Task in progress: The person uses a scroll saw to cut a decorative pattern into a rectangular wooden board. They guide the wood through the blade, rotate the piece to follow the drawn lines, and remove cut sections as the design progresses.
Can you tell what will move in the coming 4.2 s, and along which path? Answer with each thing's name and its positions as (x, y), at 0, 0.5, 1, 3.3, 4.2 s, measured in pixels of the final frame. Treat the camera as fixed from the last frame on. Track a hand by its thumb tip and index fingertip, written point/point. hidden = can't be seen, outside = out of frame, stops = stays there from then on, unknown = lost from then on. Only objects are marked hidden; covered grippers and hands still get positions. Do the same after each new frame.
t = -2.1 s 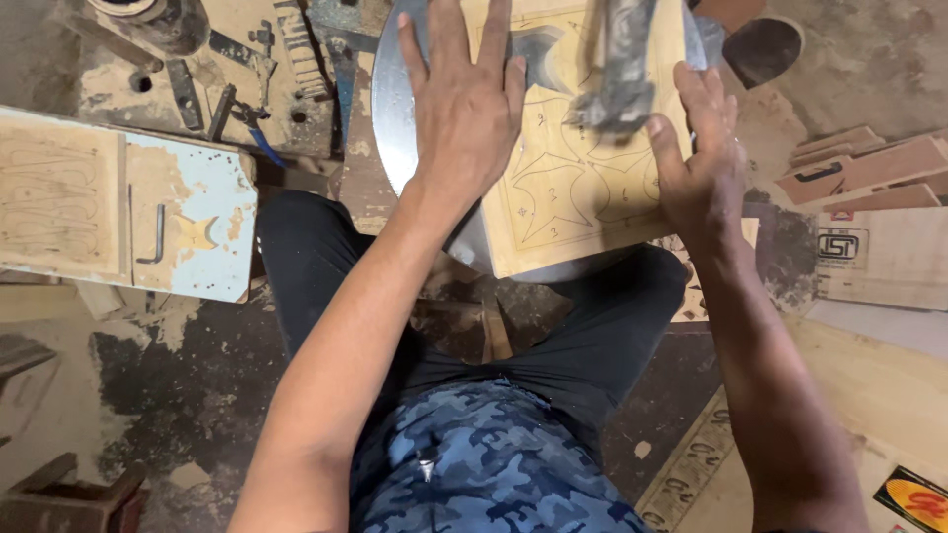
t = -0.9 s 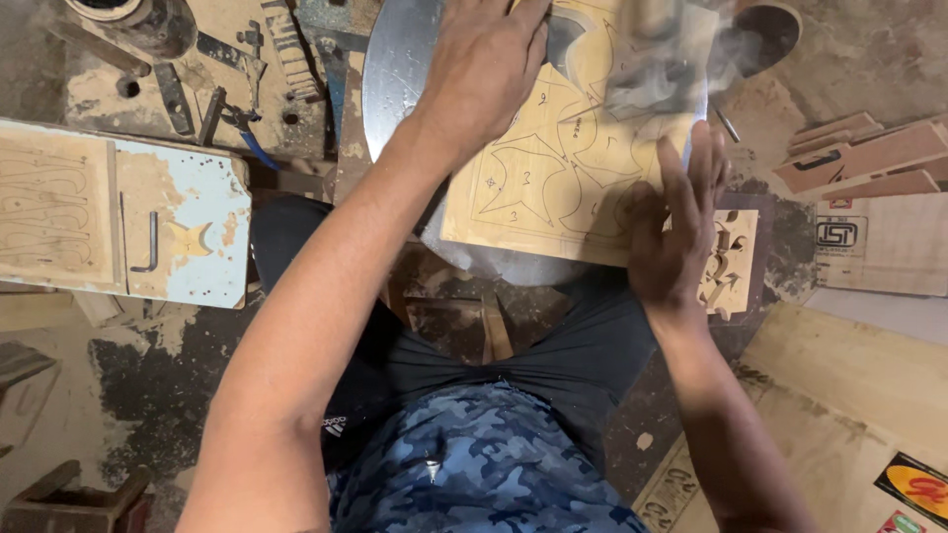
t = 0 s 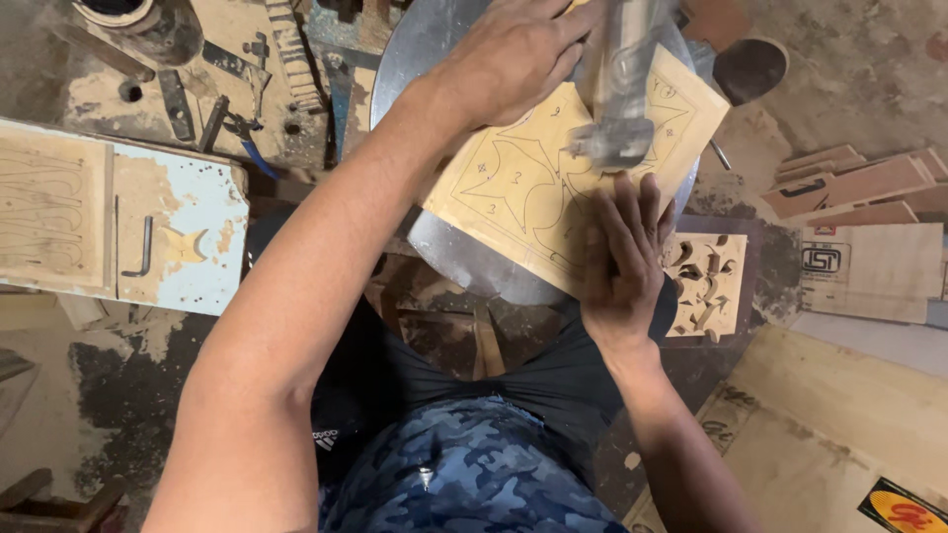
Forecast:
rectangular wooden board with drawn pattern: (575, 145) (576, 142) (585, 142) (590, 122) (529, 150)
right hand: (595, 227)/(601, 190) (586, 222)/(600, 177) (584, 226)/(598, 178) (596, 233)/(625, 188) (618, 173)/(620, 174)

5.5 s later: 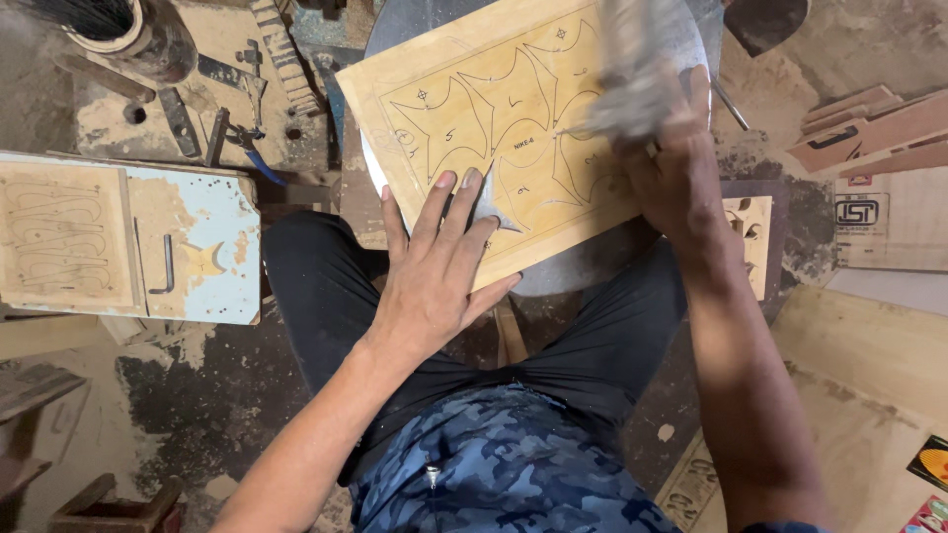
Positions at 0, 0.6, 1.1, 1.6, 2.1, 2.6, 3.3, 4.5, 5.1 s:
rectangular wooden board with drawn pattern: (518, 133) (516, 130) (515, 129) (516, 118) (507, 114) (506, 115) (518, 123) (507, 109) (499, 110)
left hand: (513, 279)/(486, 223) (513, 274)/(488, 218) (512, 275)/(486, 217) (514, 269)/(487, 214) (516, 267)/(491, 209) (514, 263)/(490, 209) (522, 266)/(500, 210) (530, 258)/(501, 205) (546, 256)/(505, 206)
right hand: (622, 131)/(599, 122) (618, 120)/(614, 91) (616, 120)/(604, 113) (615, 104)/(601, 85) (607, 117)/(598, 104) (615, 112)/(617, 106) (618, 97)/(613, 66) (620, 96)/(631, 58) (608, 84)/(598, 13)

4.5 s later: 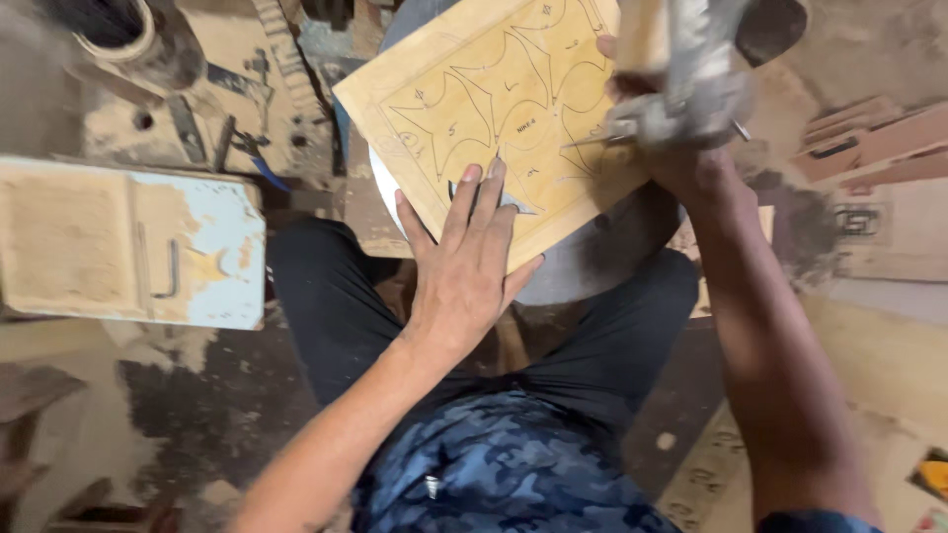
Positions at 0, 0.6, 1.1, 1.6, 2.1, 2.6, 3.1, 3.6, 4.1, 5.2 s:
rectangular wooden board with drawn pattern: (515, 118) (508, 119) (511, 117) (534, 101) (568, 108) (588, 103) (576, 91) (574, 94) (573, 80) (572, 72)
left hand: (535, 263)/(508, 211) (551, 262)/(511, 212) (546, 264)/(508, 203) (492, 191)/(448, 122) (485, 107)/(487, 50) (497, 98)/(503, 37) (495, 112)/(475, 55) (524, 132)/(474, 47) (527, 126)/(470, 37) (522, 118)/(464, 30)
right hand: (625, 108)/(637, 71) (613, 96)/(604, 28) (598, 121)/(605, 51) (646, 128)/(637, 116) (618, 231)/(658, 169) (618, 236)/(665, 172) (632, 206)/(665, 141) (625, 203)/(663, 133) (630, 194)/(660, 154) (626, 192)/(657, 135)

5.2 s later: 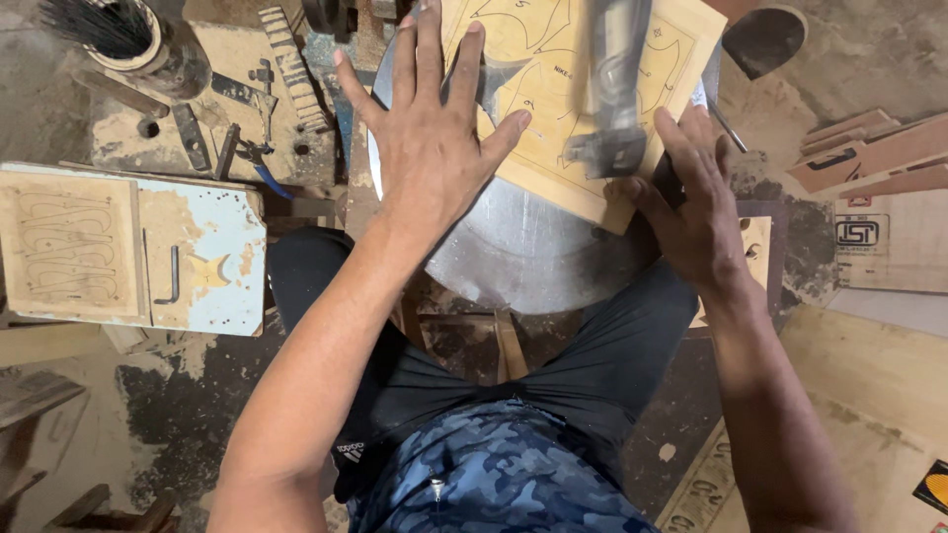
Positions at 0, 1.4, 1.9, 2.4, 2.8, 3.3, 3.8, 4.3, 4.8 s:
rectangular wooden board with drawn pattern: (572, 71) (573, 71) (551, 83) (567, 97) (566, 109) (606, 126) (525, 178) (525, 178) (517, 141)
star-shaped wooden cutout: hidden hidden hidden hidden (553, 114) (357, 179) (241, 217) (214, 238) (188, 258)
left hand: (523, 114)/(468, 29) (529, 196)/(554, 106) (533, 203)/(555, 113) (516, 210)/(543, 115) (537, 238)/(516, 165) (478, 140)/(473, 67) (257, 220)/(231, 209) (214, 212)/(140, 221) (598, 180)/(616, 153)
right hand: (624, 187)/(654, 133) (626, 186)/(650, 151) (711, 148)/(721, 128) (548, 238)/(550, 214) (416, 251)/(404, 210) (515, 214)/(441, 207) (477, 256)/(431, 267) (667, 206)/(664, 157) (733, 175)/(798, 64)

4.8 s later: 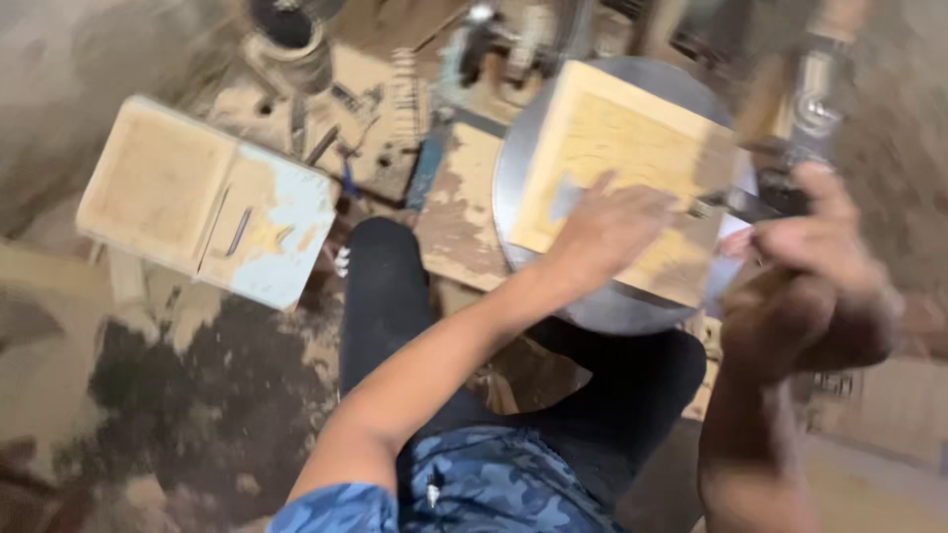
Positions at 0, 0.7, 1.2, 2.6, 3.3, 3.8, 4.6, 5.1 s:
rectangular wooden board with drawn pattern: (622, 181) (658, 178) (678, 220) (531, 230) (661, 163) (657, 125) (659, 130) (750, 122)
left hand: (658, 236)/(676, 220) (667, 221)/(693, 178) (616, 243)/(668, 159) (528, 221)/(513, 174) (606, 196)/(629, 99) (717, 182)/(742, 110) (687, 215)/(698, 177) (636, 222)/(669, 133)
right hand: (793, 204)/(832, 157) (782, 124)/(863, 84) (940, 267)/(920, 227) (631, 194)/(614, 193) (890, 212)/(891, 184) (837, 3)/outside (838, 107)/(849, 78) (776, 190)/(798, 171)

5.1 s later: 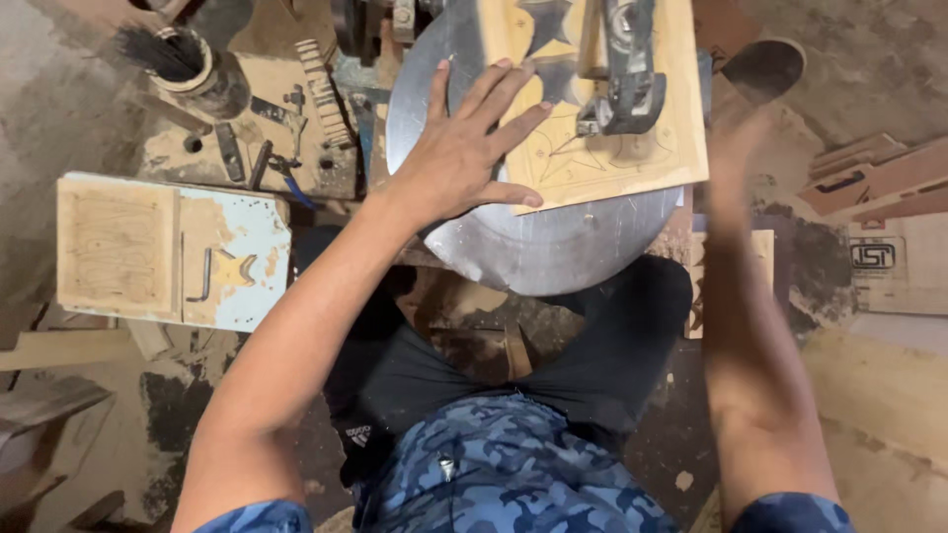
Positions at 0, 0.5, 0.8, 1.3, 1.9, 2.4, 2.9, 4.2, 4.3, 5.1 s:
rectangular wooden board with drawn pattern: (592, 86) (594, 97) (593, 112) (596, 112) (578, 102) (577, 101) (567, 88) stops
left hand: (539, 207)/(543, 103) (542, 226)/(537, 105) (547, 226)/(541, 103) (549, 225)/(540, 103) (560, 225)/(533, 107) (559, 222)/(532, 105) (561, 216)/(524, 98) (561, 211)/(517, 94) (561, 213)/(519, 96) (533, 192)/(535, 108)
right hand: (724, 95)/(747, 64) (706, 174)/(711, 159) (565, 198)/(586, 157) (568, 194)/(589, 156) (571, 194)/(598, 146) (563, 204)/(624, 153) (566, 197)/(613, 146) (565, 189)/(602, 141) (564, 192)/(601, 136) (571, 208)/(595, 170)

